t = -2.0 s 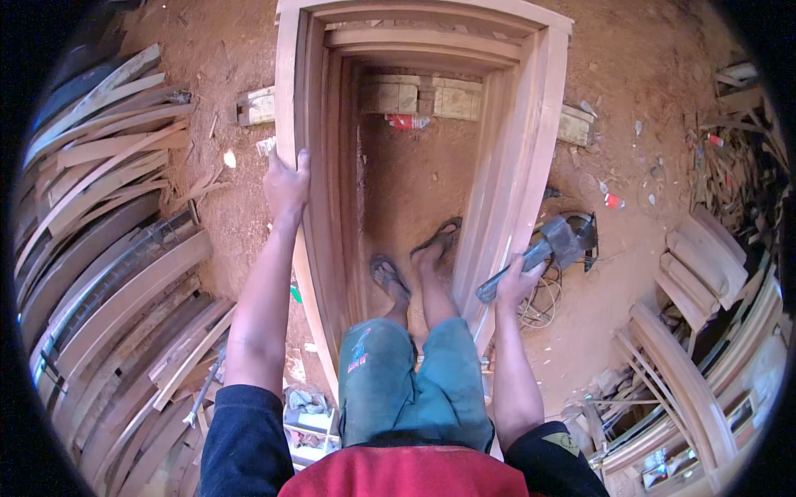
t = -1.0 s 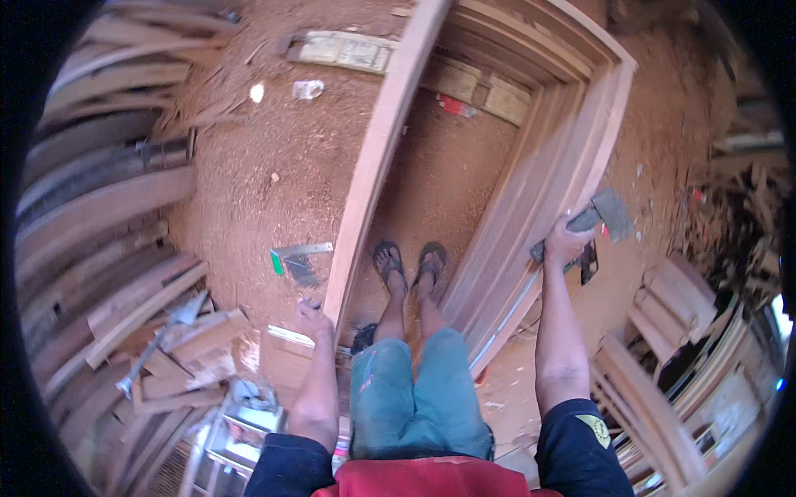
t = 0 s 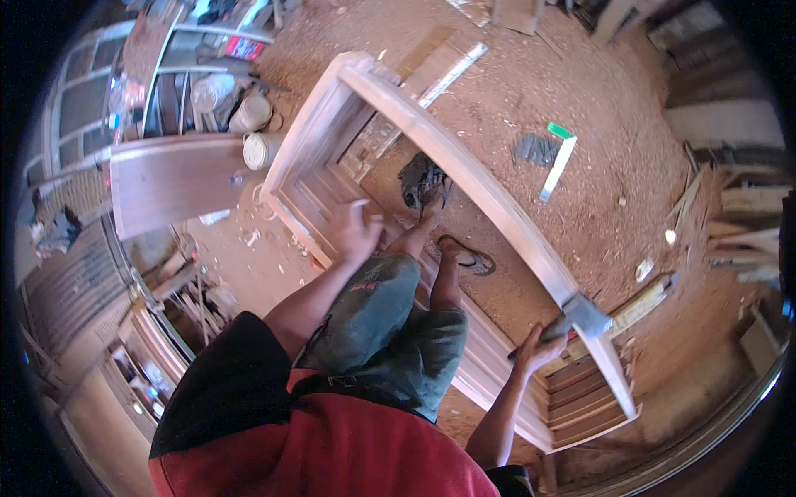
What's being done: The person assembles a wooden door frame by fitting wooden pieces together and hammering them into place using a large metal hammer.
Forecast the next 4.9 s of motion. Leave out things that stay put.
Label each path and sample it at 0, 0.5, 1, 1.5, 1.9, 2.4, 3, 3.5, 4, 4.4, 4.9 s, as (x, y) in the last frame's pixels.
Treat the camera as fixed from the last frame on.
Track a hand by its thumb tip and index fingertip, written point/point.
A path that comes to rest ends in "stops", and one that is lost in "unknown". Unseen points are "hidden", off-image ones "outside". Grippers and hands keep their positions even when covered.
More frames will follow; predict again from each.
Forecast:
large metal hammer: (575, 319) (534, 207) (537, 193) (522, 183) (391, 65) (367, 56) (390, 53) (458, 99) (465, 99) (461, 99) (471, 107)
wooden door frame: (491, 199) (455, 158) (455, 137) (450, 139) (374, 112) (385, 102) (384, 91) (426, 106) (435, 108) (433, 109) (383, 94)
left hand: (378, 217)/(365, 203) (349, 258)/(344, 263) (340, 251)/(341, 265) (341, 253)/(337, 262) (321, 127)/(297, 116) (334, 107)/(321, 103) (335, 105)/(323, 98) (337, 114)/(327, 102) (337, 113)/(327, 100) (337, 109)/(326, 99) (332, 111)/(318, 103)
right hand: (541, 325)/(563, 329) (504, 231)/(533, 219) (513, 224)/(533, 206) (502, 220)/(527, 209) (394, 82)/(394, 59) (380, 67)/(384, 53) (388, 80)/(402, 65) (425, 141)/(455, 122) (428, 140)/(473, 112) (429, 137)/(463, 115) (456, 117)/(466, 124)

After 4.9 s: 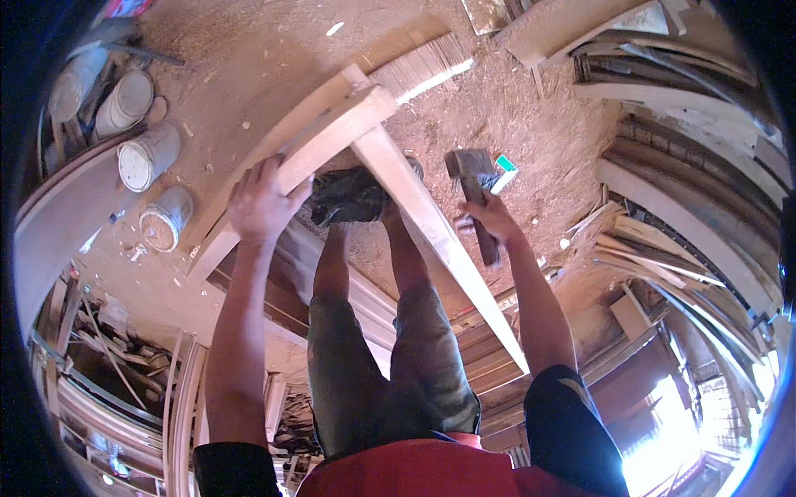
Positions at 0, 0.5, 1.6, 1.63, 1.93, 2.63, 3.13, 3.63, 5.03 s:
large metal hammer: (474, 186) (430, 127) (437, 134) stops
wooden door frame: (423, 211) (386, 202) (412, 197) (415, 198) (382, 185) (410, 190) (421, 190) (430, 199) (412, 199)
small wooden wedge: hidden hidden hidden hidden (382, 16) (448, 124) (425, 125) (391, 108) hidden
left hand: (305, 178)/(279, 160) (247, 209)/(219, 184) (303, 198)/(286, 165) (302, 197)/(287, 166) (295, 187)/(284, 168) (371, 167)/(323, 123) (359, 144)/(337, 114) (324, 165)/(310, 130) (322, 168)/(312, 131)
right hand: (460, 202)/(460, 200) (425, 153)/(436, 139) (405, 42)/(407, 33) (403, 35)/(404, 25) (387, 20)/(387, 13) (448, 131)/(449, 128) (431, 133)/(430, 126) (405, 104)/(400, 105) (378, 107)/(372, 98)

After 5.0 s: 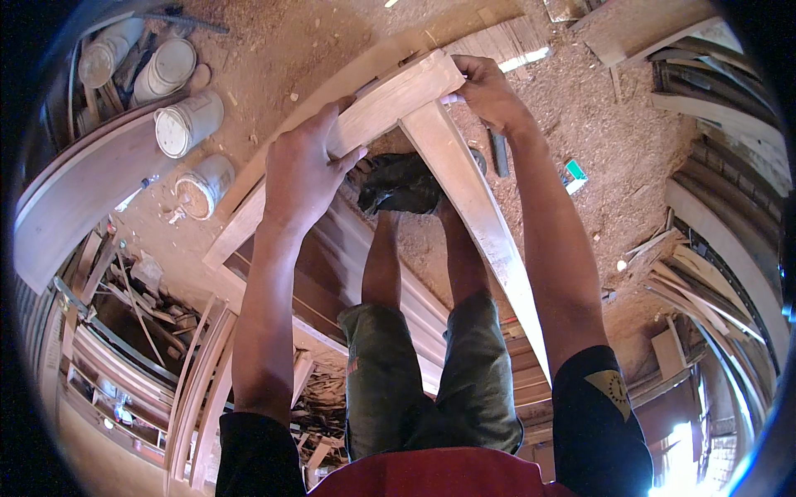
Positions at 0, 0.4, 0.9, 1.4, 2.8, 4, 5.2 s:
large metal hammer: (498, 147) (498, 147) (498, 147) (512, 125) (486, 196) (548, 226) (541, 232)
wooden door frame: (470, 199) (474, 196) (468, 177) (462, 168) (483, 254) (468, 206) (501, 167)
left hand: (360, 146)/(350, 101) (364, 145)/(352, 102) (372, 149)/(351, 102) (375, 142)/(348, 106) (371, 154)/(350, 108) (417, 122)/(378, 70) (304, 134)/(280, 113)
right hand: (437, 82)/(431, 72) (438, 74)/(429, 63) (512, 140)/(522, 134) (503, 147)/(514, 137) (514, 218)/(513, 180) (506, 253)/(521, 246) (505, 247)/(528, 231)

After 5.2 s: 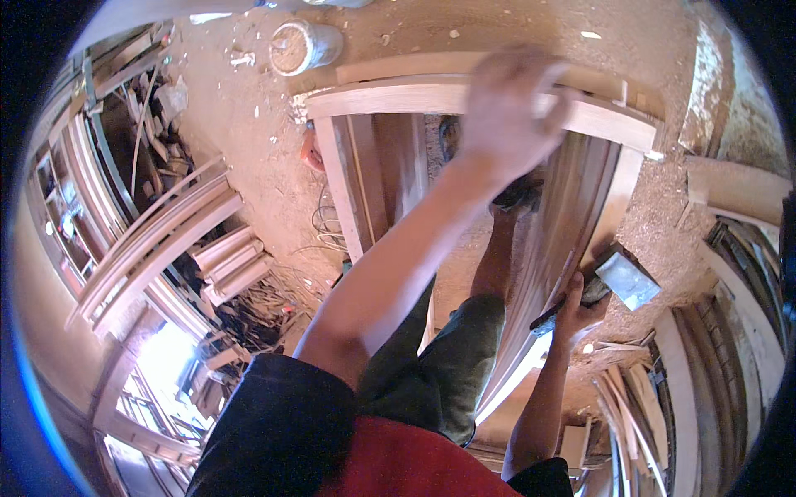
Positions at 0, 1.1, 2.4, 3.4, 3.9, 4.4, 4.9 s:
large metal hammer: (616, 281) (622, 284) (594, 273) (598, 273) (608, 275) (612, 276) (631, 251)
wooden door frame: (612, 217) (617, 217) (569, 195) (580, 196) (591, 218) (596, 219) (619, 197)
left hand: (572, 94)/(559, 60) (365, 171)/(330, 142) (619, 116)/(606, 111) (309, 158)/(281, 142) (367, 234)/(347, 235) (363, 233)/(344, 241) (359, 211)/(348, 211)
right hand: (580, 275)/(597, 274) (574, 275)/(611, 281) (565, 270)/(593, 274) (561, 269)/(592, 272) (561, 274)/(593, 277) (565, 271)/(592, 276) (581, 251)/(617, 252)

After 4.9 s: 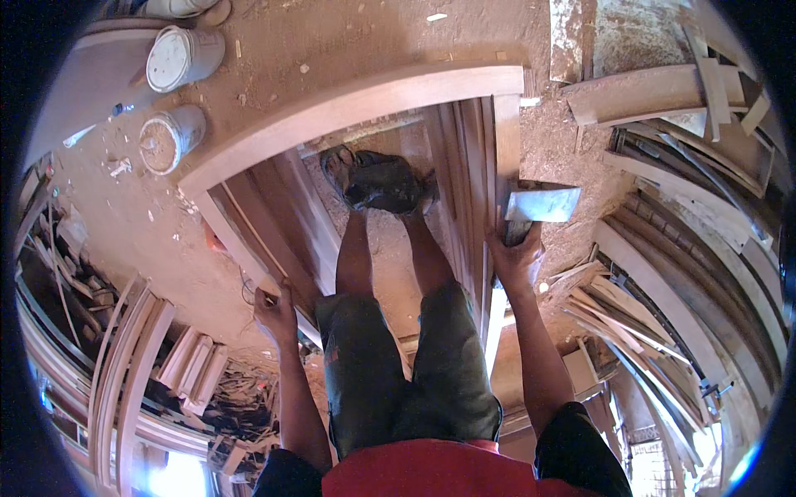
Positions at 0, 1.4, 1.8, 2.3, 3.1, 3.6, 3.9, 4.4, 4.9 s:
large metal hammer: (537, 209) (530, 180) (531, 181) (535, 184) (535, 185) (535, 191) (534, 187) (538, 175) (526, 168)
wooden door frame: (507, 168) (500, 288) (493, 298) (494, 293) (496, 296) (489, 309) (489, 311) (500, 299) (489, 288)
left hand: (283, 283)/(274, 286) (282, 263)/(265, 265) (283, 267)/(268, 269) (285, 263)/(266, 263) (285, 265)/(271, 266) (288, 269)/(273, 270) (287, 270)/(272, 270) (287, 263)/(268, 260) (284, 257)/(262, 257)
right hand: (492, 229)/(525, 214) (490, 206)/(530, 194) (489, 208)/(527, 196) (490, 208)/(531, 193) (492, 211)/(534, 196) (489, 213)/(533, 201) (490, 213)/(532, 200) (497, 204)/(536, 193) (486, 187)/(522, 174)

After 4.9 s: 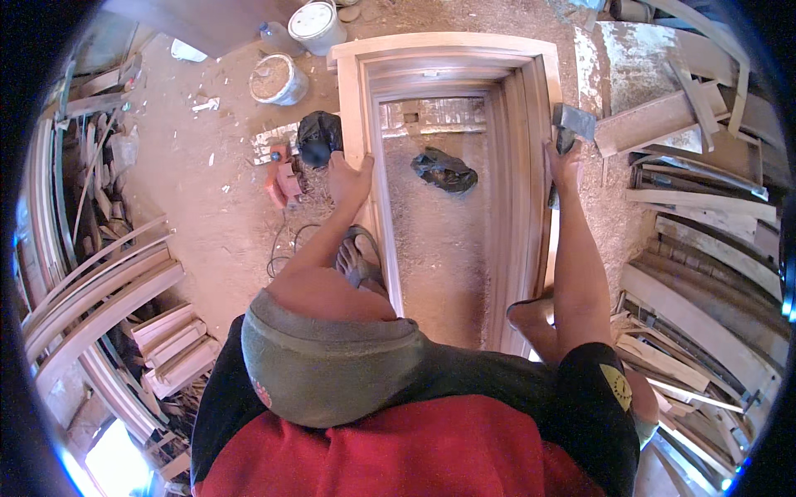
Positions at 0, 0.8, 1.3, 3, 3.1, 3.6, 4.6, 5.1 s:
large metal hammer: (571, 127) (571, 127) (571, 124) (571, 128) (572, 128) (570, 127) (571, 139) (569, 147)
wooden door frame: (551, 224) (548, 208) (548, 179) (544, 179) (544, 179) (546, 192) (554, 114) (552, 112)
right hand: (544, 140)/(568, 138) (549, 141)/(574, 144) (544, 142)/(570, 144) (545, 142)/(569, 148) (544, 142)/(568, 149) (546, 141)/(568, 148) (546, 153)/(569, 158) (545, 158)/(570, 161)

